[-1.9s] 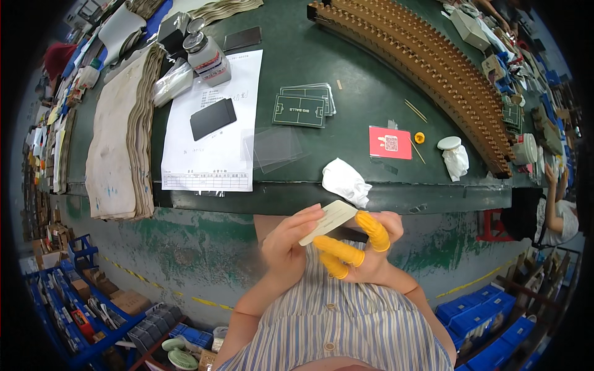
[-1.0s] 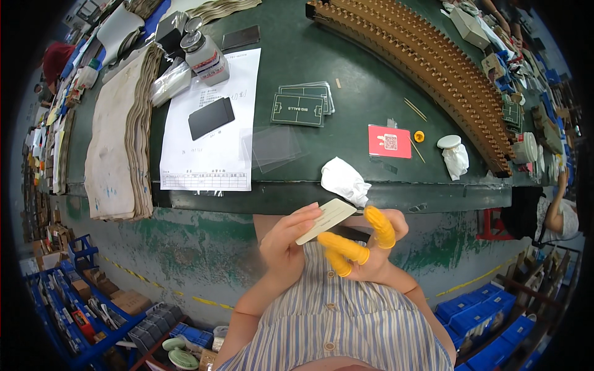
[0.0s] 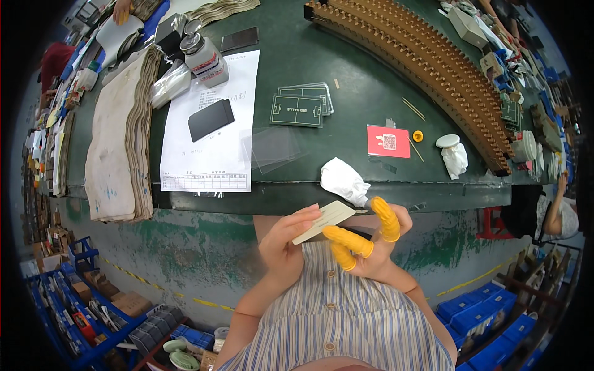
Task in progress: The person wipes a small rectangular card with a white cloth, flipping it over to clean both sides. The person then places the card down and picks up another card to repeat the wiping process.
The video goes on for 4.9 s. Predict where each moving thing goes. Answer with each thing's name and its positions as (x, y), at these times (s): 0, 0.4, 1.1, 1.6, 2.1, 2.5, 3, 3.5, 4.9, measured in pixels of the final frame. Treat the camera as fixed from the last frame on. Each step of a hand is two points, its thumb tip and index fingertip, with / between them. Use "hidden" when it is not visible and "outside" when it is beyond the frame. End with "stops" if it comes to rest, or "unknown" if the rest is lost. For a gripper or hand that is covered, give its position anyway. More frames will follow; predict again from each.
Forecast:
small card with green and cream faces: (324, 222) (324, 220) (321, 221) (331, 225) (319, 220) (319, 217) (313, 210) (309, 211) (311, 218)
left hand: (302, 227)/(311, 222) (304, 225)/(308, 222) (302, 228)/(309, 224) (315, 230)/(317, 227) (303, 222)/(303, 221) (306, 219)/(301, 218) (302, 210)/(297, 208) (297, 213)/(292, 211) (299, 217)/(294, 217)
right hand: (333, 241)/(330, 230) (333, 242)/(328, 232) (361, 228)/(368, 210) (333, 247)/(330, 240) (362, 226)/(364, 215) (357, 226)/(359, 216) (383, 166)/(396, 144) (373, 162)/(386, 145) (346, 239)/(349, 218)

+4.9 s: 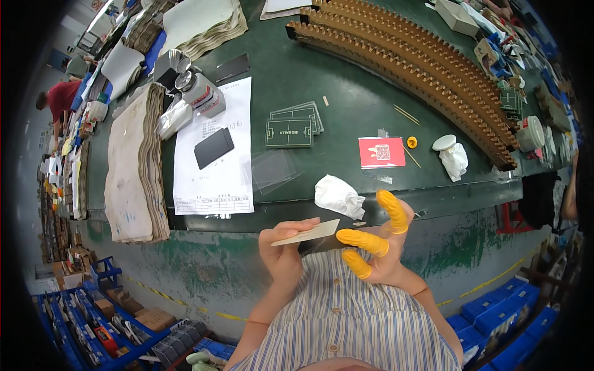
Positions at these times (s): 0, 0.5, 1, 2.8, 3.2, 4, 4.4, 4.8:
small card with green and cream faces: (307, 234) (306, 234) (308, 236) (310, 224) (321, 229) stops
left hand: (296, 234)/(291, 233) (296, 234)/(291, 234) (295, 235)/(291, 237) (297, 228)/(285, 221) (316, 235)/(311, 230) (321, 239)/(317, 235) stops
right hand: (340, 252)/(340, 233) (341, 250)/(339, 233) (347, 249)/(345, 238) (404, 213)/(388, 187) (350, 259)/(355, 226) (338, 256)/(336, 241) (337, 253)/(332, 244) (337, 249)/(348, 224)

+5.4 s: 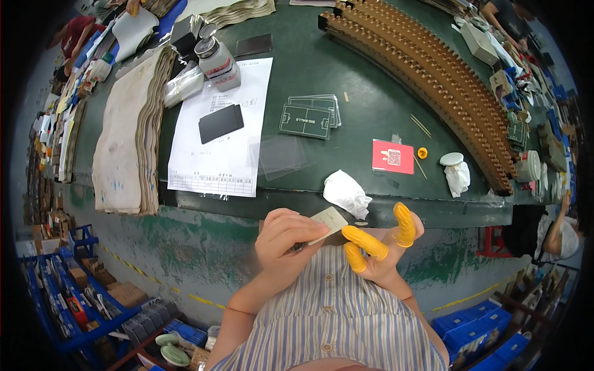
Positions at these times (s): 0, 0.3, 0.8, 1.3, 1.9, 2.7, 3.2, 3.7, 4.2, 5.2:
small card with green and cream faces: (323, 224) (322, 225) (323, 226) (287, 226) (286, 225) (304, 223) (314, 222) stops
left hand: (322, 235)/(320, 232) (322, 235)/(320, 232) (319, 235)/(314, 232) (271, 226)/(268, 223) (271, 223)/(272, 221) (307, 225)/(300, 227) (313, 231)/(311, 231) (313, 231)/(311, 231) unknown
right hand: (344, 242)/(357, 222) (344, 244)/(351, 225) (340, 249)/(342, 230) (337, 258)/(349, 223) (317, 267)/(320, 234) (366, 252)/(364, 208) (328, 251)/(330, 231) (327, 248)/(331, 227) (334, 236)/(336, 221) (325, 246)/(322, 234)

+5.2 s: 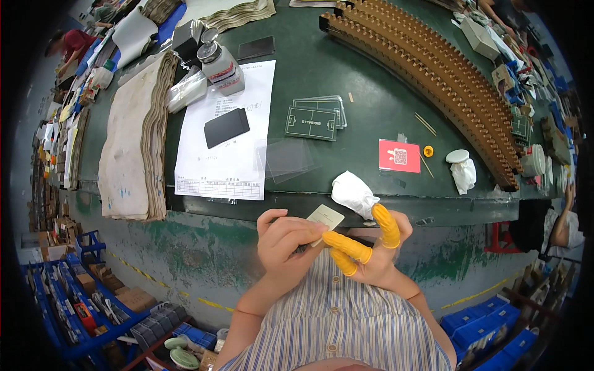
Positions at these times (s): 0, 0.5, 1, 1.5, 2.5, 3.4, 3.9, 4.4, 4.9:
left hand: (322, 236)/(319, 235) (322, 233)/(320, 234) (323, 233)/(321, 232) (322, 232)/(321, 232) (321, 234)/(318, 235) (318, 231)/(312, 232) (314, 227)/(309, 230) (314, 228)/(305, 231) (315, 224)/(297, 227)
right hand: (334, 248)/(331, 236) (340, 244)/(337, 232) (339, 242)/(337, 232) (344, 236)/(343, 226) (348, 234)/(348, 222) (341, 242)/(339, 227) (335, 246)/(333, 229) (334, 248)/(332, 230) (348, 240)/(360, 207)

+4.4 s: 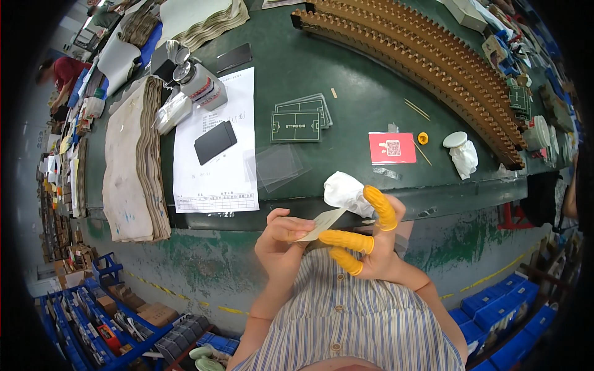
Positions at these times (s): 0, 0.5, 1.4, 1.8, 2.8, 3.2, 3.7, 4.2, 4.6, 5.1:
small card with green and cream faces: (321, 224) (321, 226) (307, 232) (309, 231) (297, 233) (303, 220) (320, 227) (334, 225) (339, 225) (339, 229)
left hand: (311, 232)/(301, 237) (311, 229)/(292, 234) (289, 235)/(275, 234) (291, 230)/(277, 234) (286, 236)/(281, 230) (288, 216)/(284, 219) (314, 233)/(299, 236) (333, 234)/(310, 219) (335, 230)/(312, 219) (338, 234)/(328, 222)
right hand: (332, 251)/(326, 234) (345, 242)/(353, 208) (345, 245)/(347, 224) (348, 237)/(343, 232) (334, 250)/(330, 238) (344, 242)/(352, 210) (360, 232)/(377, 197) (355, 242)/(402, 195) (352, 247)/(381, 208) (348, 251)/(357, 224)

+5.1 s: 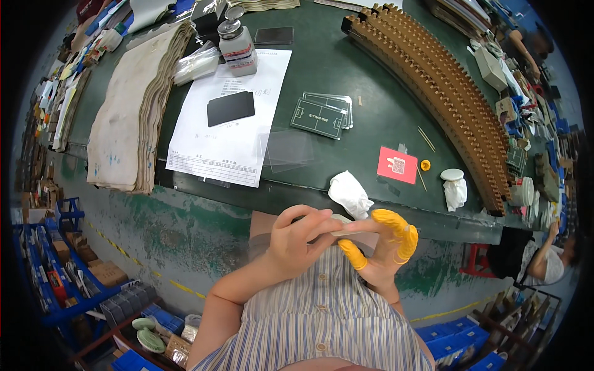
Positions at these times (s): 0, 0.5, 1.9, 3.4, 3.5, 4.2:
small card with green and cream faces: (338, 224) (336, 225) (333, 230) (324, 226) stops
left hand: (333, 230)/(333, 214) (325, 239)/(336, 230) (327, 239)/(318, 216) (325, 235)/(325, 217) stops
right hand: (340, 248)/(357, 224) (338, 248)/(348, 230) (347, 230)/(420, 192) (341, 243)/(353, 232) (341, 243)/(359, 227) (340, 239)/(361, 221)

